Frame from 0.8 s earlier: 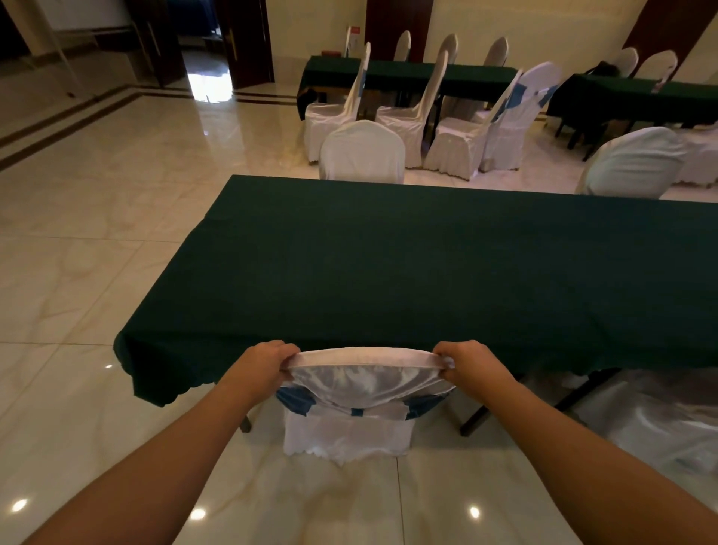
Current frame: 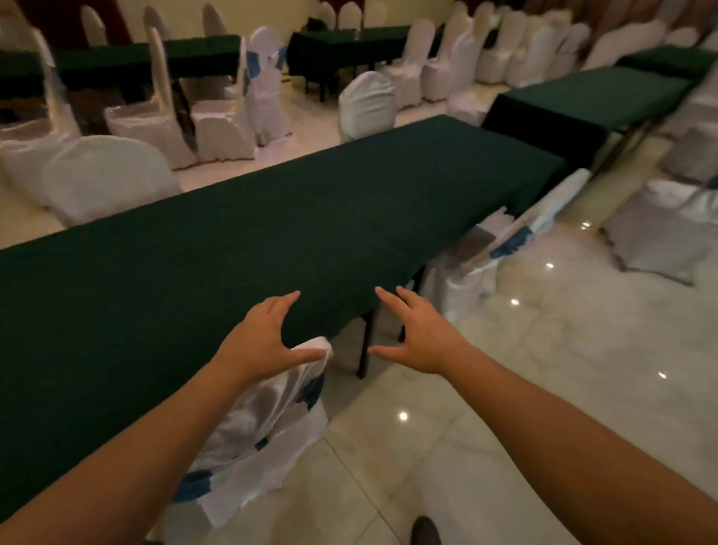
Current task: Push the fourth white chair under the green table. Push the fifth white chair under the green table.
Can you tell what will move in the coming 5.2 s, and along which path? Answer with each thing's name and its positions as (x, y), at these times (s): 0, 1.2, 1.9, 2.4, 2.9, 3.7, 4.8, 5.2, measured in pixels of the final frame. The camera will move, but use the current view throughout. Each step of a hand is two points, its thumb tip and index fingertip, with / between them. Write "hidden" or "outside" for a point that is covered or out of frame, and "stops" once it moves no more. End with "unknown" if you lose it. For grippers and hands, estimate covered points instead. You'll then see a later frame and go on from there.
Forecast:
left hand: (325, 355)/(299, 290) (632, 197)/(602, 167) (582, 158)/(548, 152) (573, 197)/(552, 188) (557, 197)/(549, 195) (566, 198)/(560, 196) (556, 190)/(551, 189) (557, 192)/(552, 191)
right hand: (369, 348)/(381, 284) (673, 206)/(688, 167) (597, 160)/(582, 133) (587, 185)/(565, 172) (576, 187)/(570, 184) (589, 184)/(585, 181) (582, 175)/(579, 172) (584, 177)/(583, 172)

